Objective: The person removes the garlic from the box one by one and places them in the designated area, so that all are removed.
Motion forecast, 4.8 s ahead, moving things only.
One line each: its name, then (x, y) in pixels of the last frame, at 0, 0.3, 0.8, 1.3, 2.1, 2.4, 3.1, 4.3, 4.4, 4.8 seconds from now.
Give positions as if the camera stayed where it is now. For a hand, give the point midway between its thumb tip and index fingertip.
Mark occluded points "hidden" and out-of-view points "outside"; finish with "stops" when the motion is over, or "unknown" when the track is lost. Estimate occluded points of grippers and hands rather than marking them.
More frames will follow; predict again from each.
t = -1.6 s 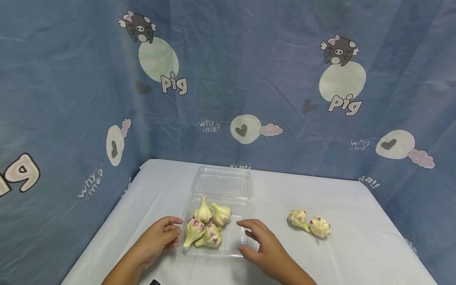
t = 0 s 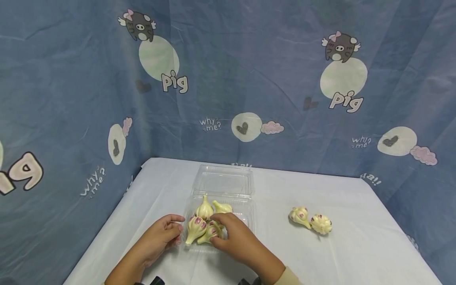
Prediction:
purple-streaked garlic bulb: (212, 232) (213, 232) (212, 232) (212, 232) (212, 233) (212, 232) (212, 228) (221, 223) (222, 222) (227, 221)
right hand: (203, 227) (202, 227) (199, 229) (199, 231) (200, 230) (200, 230) (201, 226) (211, 219) (212, 218) (218, 217)

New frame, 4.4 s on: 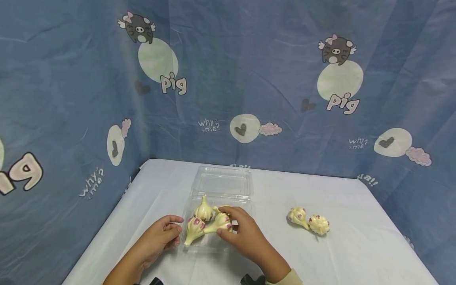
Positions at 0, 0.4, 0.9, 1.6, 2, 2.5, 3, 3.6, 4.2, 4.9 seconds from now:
purple-streaked garlic bulb: (221, 222) (226, 221) (238, 216) (249, 216) (254, 217) (263, 217) (273, 218) (286, 220) (297, 220) (311, 222)
right hand: (211, 219) (216, 217) (228, 212) (240, 211) (245, 213) (253, 212) (263, 213) (275, 214) (287, 213) (301, 215)

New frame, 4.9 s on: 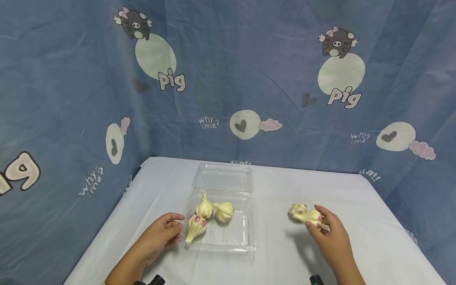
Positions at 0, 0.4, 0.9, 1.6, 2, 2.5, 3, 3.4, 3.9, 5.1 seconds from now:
purple-streaked garlic bulb: (312, 219) (320, 219) (328, 220) (339, 220) (346, 222) (354, 223) (355, 226) (353, 227) (348, 225) (348, 226)
right hand: (302, 211) (309, 212) (318, 213) (329, 215) (337, 216) (345, 217) (346, 219) (344, 220) (342, 218) (347, 217)

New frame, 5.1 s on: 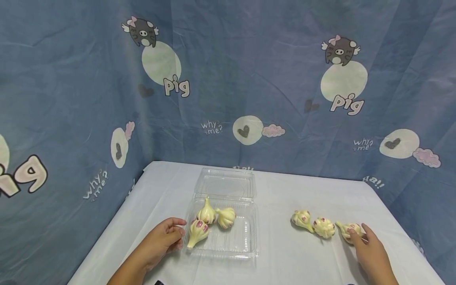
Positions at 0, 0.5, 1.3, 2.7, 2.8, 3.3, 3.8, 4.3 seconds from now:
right hand: (351, 224) (355, 224) (341, 217) (272, 219) (268, 219) (253, 214) (240, 214) (235, 209)

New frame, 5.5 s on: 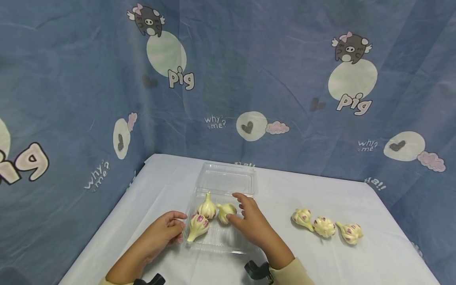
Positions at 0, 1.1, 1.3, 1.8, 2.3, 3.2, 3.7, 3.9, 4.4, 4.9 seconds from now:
right hand: (223, 203) (217, 205) (215, 207) (213, 212) (215, 215) (215, 213) (216, 211) (216, 210) (217, 209) (220, 207)

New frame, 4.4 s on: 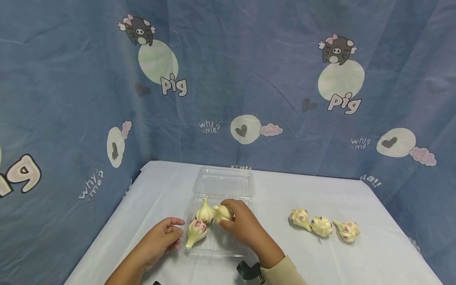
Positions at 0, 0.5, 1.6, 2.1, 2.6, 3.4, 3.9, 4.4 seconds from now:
pale cream garlic bulb: (223, 214) (225, 213) (234, 214) (240, 215) (247, 214) (254, 213) (259, 212) (266, 214)
right hand: (214, 213) (216, 211) (225, 212) (232, 212) (238, 211) (247, 209) (252, 209) (257, 209)

